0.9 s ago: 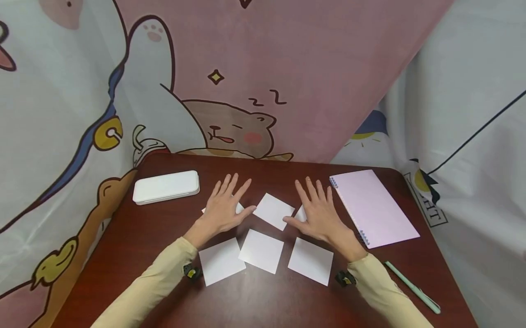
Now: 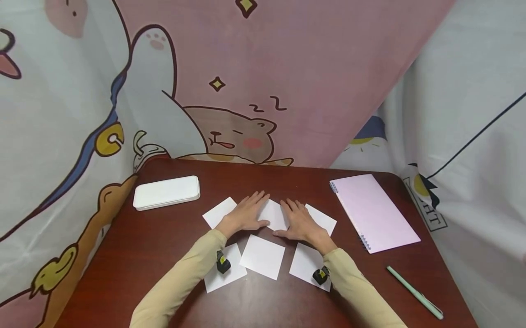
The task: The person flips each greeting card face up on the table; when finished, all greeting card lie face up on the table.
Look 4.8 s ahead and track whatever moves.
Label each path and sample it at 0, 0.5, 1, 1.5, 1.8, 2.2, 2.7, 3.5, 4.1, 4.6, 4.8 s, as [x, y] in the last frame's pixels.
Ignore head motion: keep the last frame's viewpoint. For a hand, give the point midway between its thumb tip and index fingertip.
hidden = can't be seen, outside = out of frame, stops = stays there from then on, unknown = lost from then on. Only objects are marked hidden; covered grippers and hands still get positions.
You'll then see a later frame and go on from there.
white greeting card with red calligraphy: [274, 215] [272, 215] [269, 216] [268, 214] [267, 206] [269, 211] [269, 214] stops
left hand: [274, 209] [275, 210] [273, 213] [267, 201] [264, 202] [264, 218] [265, 224] [282, 216] [311, 214] [318, 218] [317, 217]
right hand: [283, 217] [282, 216] [281, 216] [287, 203] [288, 202] [288, 218] [287, 227] [304, 215] [328, 224] stops

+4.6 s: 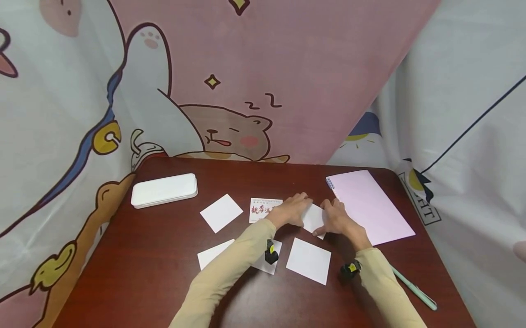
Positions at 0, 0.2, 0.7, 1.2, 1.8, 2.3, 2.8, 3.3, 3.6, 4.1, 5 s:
white greeting card with red calligraphy: [314, 220] [314, 219] [313, 209] [314, 211] [308, 213] stops
left hand: [314, 214] [313, 212] [312, 202] [312, 215] [306, 224] [296, 214] [265, 202] [232, 205] [222, 212] [219, 218] [220, 202]
right hand: [324, 221] [324, 217] [329, 205] [328, 215] [324, 226] [317, 217] [289, 202] [253, 198] [241, 203] [235, 207] [240, 194]

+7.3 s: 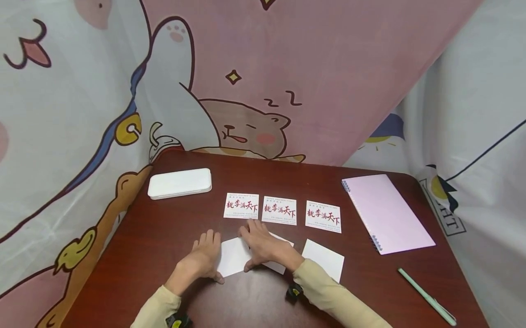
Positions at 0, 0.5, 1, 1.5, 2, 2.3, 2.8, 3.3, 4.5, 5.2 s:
white greeting card with red calligraphy: [233, 256] [235, 253] [238, 231] [238, 237] stops
white greeting card with red calligraphy: [275, 254] [275, 254] [275, 254] [275, 254] [275, 254] [275, 254] [275, 252] [278, 254] [279, 232] [278, 239]
left hand: [225, 264] [229, 253] [233, 230] [235, 243] [235, 245] [246, 243] [272, 247] [276, 251] [276, 237] [272, 252]
right hand: [248, 255] [249, 249] [254, 233] [256, 246] [258, 250] [266, 250] [289, 255] [291, 255] [299, 237] [295, 256]

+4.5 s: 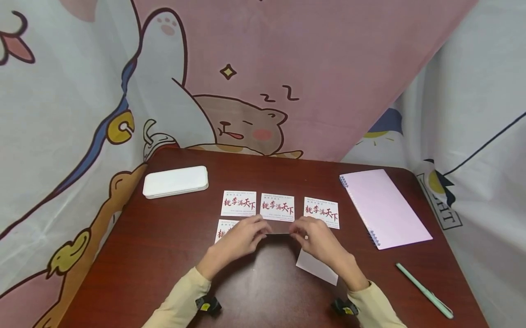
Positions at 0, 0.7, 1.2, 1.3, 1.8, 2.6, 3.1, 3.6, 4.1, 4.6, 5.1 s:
white greeting card with red calligraphy: [316, 263] [316, 263] [316, 263] [316, 263] [316, 263] [323, 261] [324, 261] [326, 260] [332, 243] [325, 244] [326, 245]
left hand: [274, 235] [270, 251] [269, 252] [269, 251] [271, 249] [316, 253] [318, 253] [321, 246] [327, 246] [318, 258] [317, 260]
right hand: [297, 235] [293, 254] [293, 256] [293, 255] [298, 252] [329, 259] [335, 264] [337, 251] [344, 247] [336, 255] [336, 258]

